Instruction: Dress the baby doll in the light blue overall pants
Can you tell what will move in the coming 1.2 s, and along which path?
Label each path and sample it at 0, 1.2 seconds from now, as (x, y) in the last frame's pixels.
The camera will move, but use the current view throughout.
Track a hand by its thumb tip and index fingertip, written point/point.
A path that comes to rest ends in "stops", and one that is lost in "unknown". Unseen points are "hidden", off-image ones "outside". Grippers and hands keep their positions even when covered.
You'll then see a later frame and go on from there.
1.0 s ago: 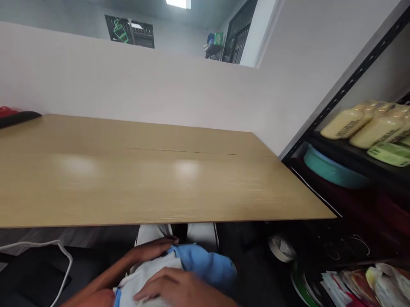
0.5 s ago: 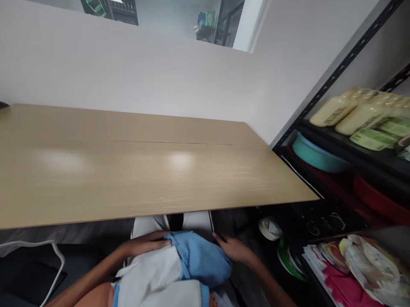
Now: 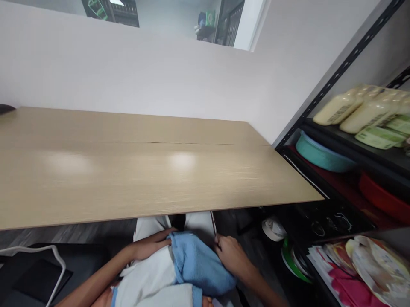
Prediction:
light blue overall pants: (200, 264) (213, 260)

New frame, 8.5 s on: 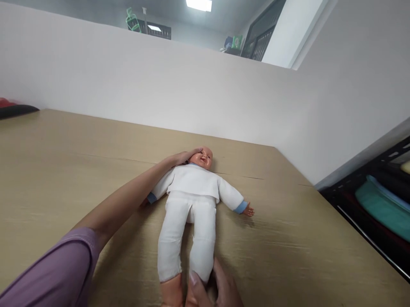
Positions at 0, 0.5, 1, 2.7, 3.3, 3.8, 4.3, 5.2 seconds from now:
baby doll in white clothes: (192, 194) (192, 197) outside stops
left hand: (203, 148)/(202, 159) (199, 153)/(196, 151) outside outside outside unknown

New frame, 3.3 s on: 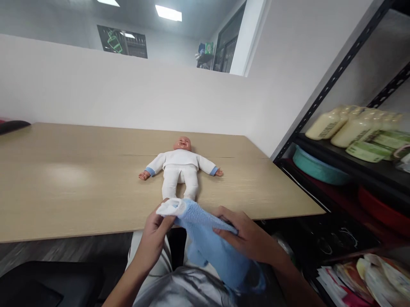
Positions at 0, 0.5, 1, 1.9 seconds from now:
light blue overall pants: (215, 243) (207, 206) (194, 200) (206, 233)
left hand: (175, 209)/(180, 203) (183, 209)/(147, 195) (177, 227)/(175, 219) (190, 234)/(194, 209)
right hand: (215, 229)/(212, 227) (210, 178)/(200, 183) (209, 174)/(200, 174) (224, 189)/(218, 203)

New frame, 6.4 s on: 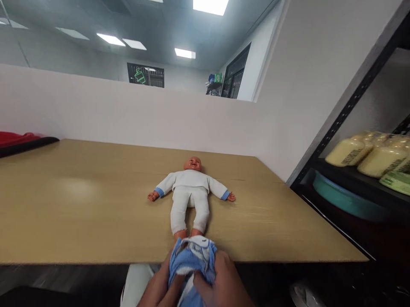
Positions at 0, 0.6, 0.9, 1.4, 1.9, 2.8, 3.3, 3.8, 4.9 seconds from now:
light blue overall pants: (192, 266) (183, 264) (183, 263) (180, 257) (182, 248) (184, 224) (188, 229) (189, 232) (188, 249)
left hand: (183, 269)/(184, 244) (175, 247)/(175, 239) (173, 245)/(174, 240) (168, 244)/(169, 240) (171, 235)/(171, 228) (164, 199)/(171, 197) (171, 196)/(174, 201) (199, 208)/(196, 202) (197, 241)/(201, 226)
right hand: (197, 277)/(197, 256) (189, 255)/(187, 248) (187, 253)/(184, 243) (185, 251)/(182, 241) (186, 245)/(184, 229) (188, 211)/(181, 215) (198, 209)/(195, 202) (203, 211)/(198, 207) (201, 241)/(198, 235)

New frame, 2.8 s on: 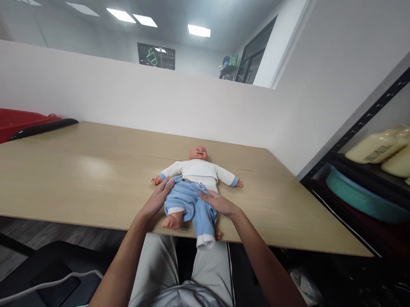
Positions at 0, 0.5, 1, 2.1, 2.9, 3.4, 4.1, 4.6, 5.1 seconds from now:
light blue overall pants: (192, 205) (196, 209) (197, 212) (196, 226) (205, 218) (214, 229) (208, 221) (202, 213) (199, 211)
left hand: (175, 181)/(181, 180) (182, 179)/(183, 184) (208, 192)/(205, 187) (205, 220)/(208, 208) (202, 212)/(206, 211) (205, 217)/(209, 218) (207, 213)/(213, 210) (202, 207)/(206, 203) (204, 199)/(204, 188)
right hand: (197, 193)/(190, 197) (206, 193)/(203, 187) (212, 195)/(206, 191) (208, 220)/(205, 215) (214, 213)/(207, 211) (230, 233)/(236, 227) (223, 227)/(217, 220) (220, 211)/(221, 204) (217, 201)/(216, 198)

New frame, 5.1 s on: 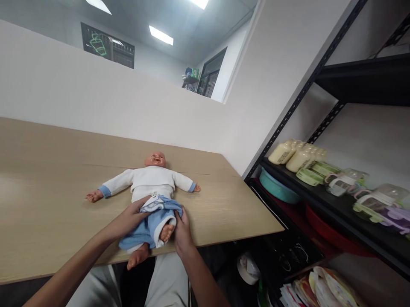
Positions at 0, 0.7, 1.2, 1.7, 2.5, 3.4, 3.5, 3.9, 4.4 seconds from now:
light blue overall pants: (152, 223) (154, 222) (156, 217) (157, 216) (151, 211) (152, 199) (153, 201) (155, 196) (158, 198)
left hand: (157, 209)/(159, 196) (149, 233)/(159, 200) (148, 218)/(157, 201) (156, 211)/(158, 196) (143, 188)/(140, 193) (145, 179)/(142, 183) (146, 179)/(143, 182) (144, 177)/(144, 178) (137, 194)/(144, 185)

